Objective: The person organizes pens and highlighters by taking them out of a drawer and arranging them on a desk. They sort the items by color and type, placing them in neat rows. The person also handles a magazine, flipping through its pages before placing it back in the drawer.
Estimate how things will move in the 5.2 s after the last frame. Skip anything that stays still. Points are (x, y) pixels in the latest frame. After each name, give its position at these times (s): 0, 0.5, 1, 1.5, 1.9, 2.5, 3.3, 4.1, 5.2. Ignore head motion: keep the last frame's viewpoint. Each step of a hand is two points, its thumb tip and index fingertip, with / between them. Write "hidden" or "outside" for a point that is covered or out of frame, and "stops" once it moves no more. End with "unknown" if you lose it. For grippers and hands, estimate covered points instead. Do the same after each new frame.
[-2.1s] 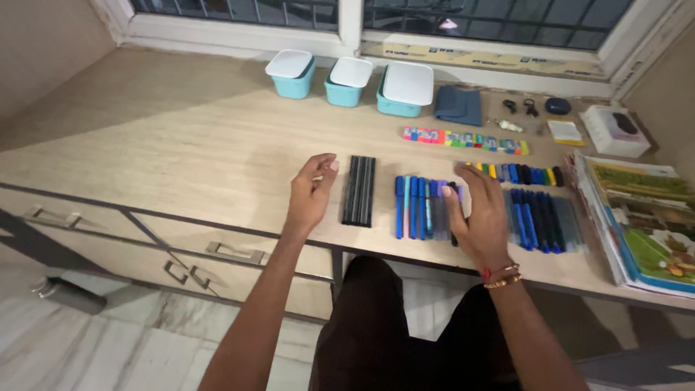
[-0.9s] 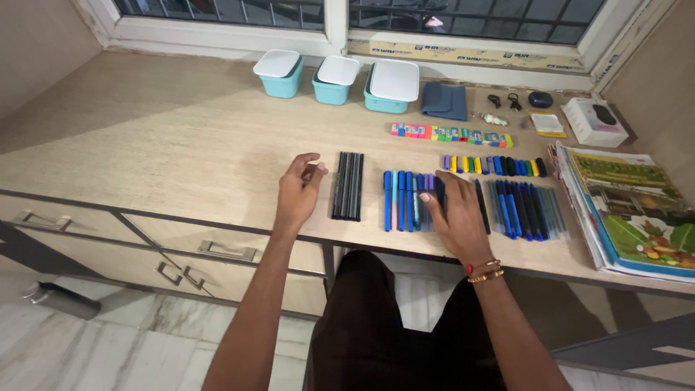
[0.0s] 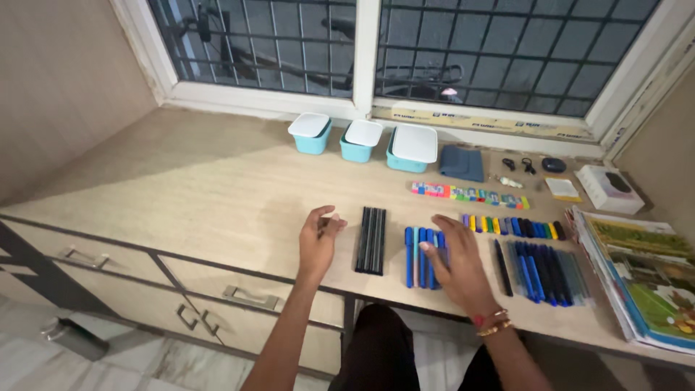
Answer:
wooden drawer with white interior: (92, 261) (92, 261) (92, 261) (92, 261) (92, 261) (85, 267) (67, 272) (28, 296) (9, 323)
left hand: (335, 217)/(334, 209) (294, 206)/(293, 199) (189, 213)/(173, 201) (94, 251)/(81, 240) (64, 269)/(61, 251) (64, 281)/(72, 254) (69, 290)/(60, 275) outside outside
right hand: (425, 246)/(436, 219) (350, 234)/(361, 199) (236, 231)/(246, 188) (135, 270)/(136, 230) (86, 308)/(72, 271) (95, 297)/(86, 267) (77, 321)/(68, 288) (34, 316)/(42, 278) (18, 390)/(15, 345)

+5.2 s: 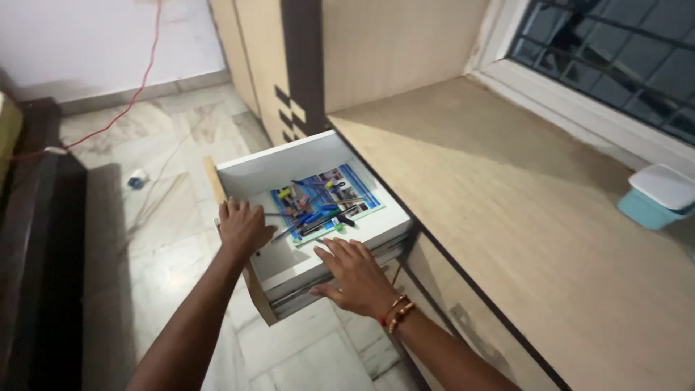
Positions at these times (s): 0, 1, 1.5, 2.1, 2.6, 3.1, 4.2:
wooden drawer with white interior: (307, 212) (298, 211) (292, 212) stops
left hand: (274, 230)/(258, 215) (257, 237)/(236, 227) (262, 235)/(239, 229) (262, 227)/(242, 233) (264, 230)/(243, 237) (264, 210)/(250, 195) (281, 200)/(252, 187)
right hand: (311, 293)/(319, 249) (256, 352)/(261, 272) (260, 319)/(266, 277) (269, 313)/(276, 272) (302, 298)/(304, 266) (334, 220)/(335, 199) (327, 215)/(352, 202)

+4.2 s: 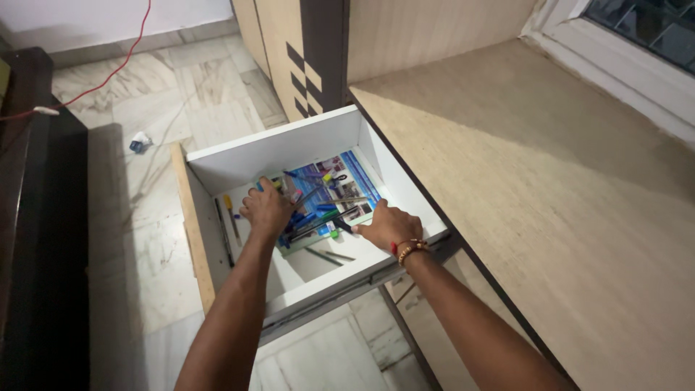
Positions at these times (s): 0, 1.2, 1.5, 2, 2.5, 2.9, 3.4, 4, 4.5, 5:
bunch of loose pens and highlighters: (315, 215) (315, 215) (315, 215) (315, 215) (315, 215) (315, 215) (331, 219) (327, 244) stops
left hand: (297, 201)/(264, 184) (290, 195)/(279, 199) (288, 188)/(257, 185) (280, 185)/(284, 191) (297, 180)/(282, 186) (313, 194)/(277, 163) (342, 228)/(326, 203) (347, 249)/(340, 235) (341, 218)/(329, 213) (328, 226)/(313, 191)
right hand: (354, 229)/(383, 212) (356, 225)/(377, 219) (356, 225)/(378, 221) (355, 226)/(377, 222) (355, 226)/(377, 224) (356, 226)/(378, 232) (357, 227)/(377, 234) (356, 226)/(378, 230) (356, 226)/(377, 233) (338, 215)/(353, 179)

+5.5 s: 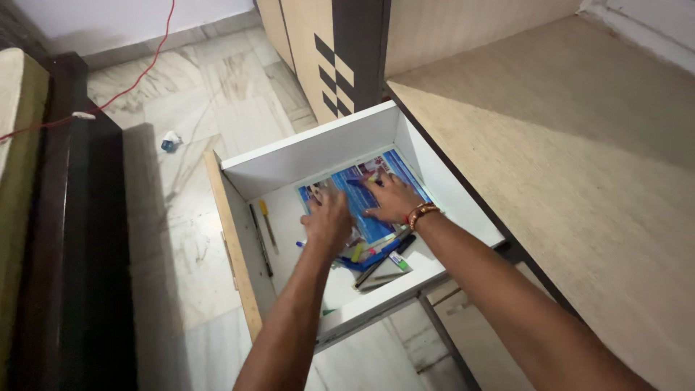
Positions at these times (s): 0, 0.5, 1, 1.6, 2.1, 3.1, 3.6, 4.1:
blue printed magazine leaflet: (362, 200) (362, 200) (357, 204) (359, 202) (352, 192) (326, 149) (343, 149) (346, 164)
left hand: (354, 223)/(341, 195) (329, 213)/(298, 198) (321, 206)/(289, 202) (317, 206)/(290, 208) (314, 193)/(306, 188) (273, 170)/(271, 168) (280, 184)/(282, 179) (304, 220)/(300, 216)
right hand: (364, 217)/(364, 182) (367, 226)/(346, 229) (367, 224)/(340, 226) (374, 211)/(358, 210) (376, 183)/(369, 174) (376, 169)/(375, 141) (410, 194)/(444, 143) (455, 269)/(467, 218)

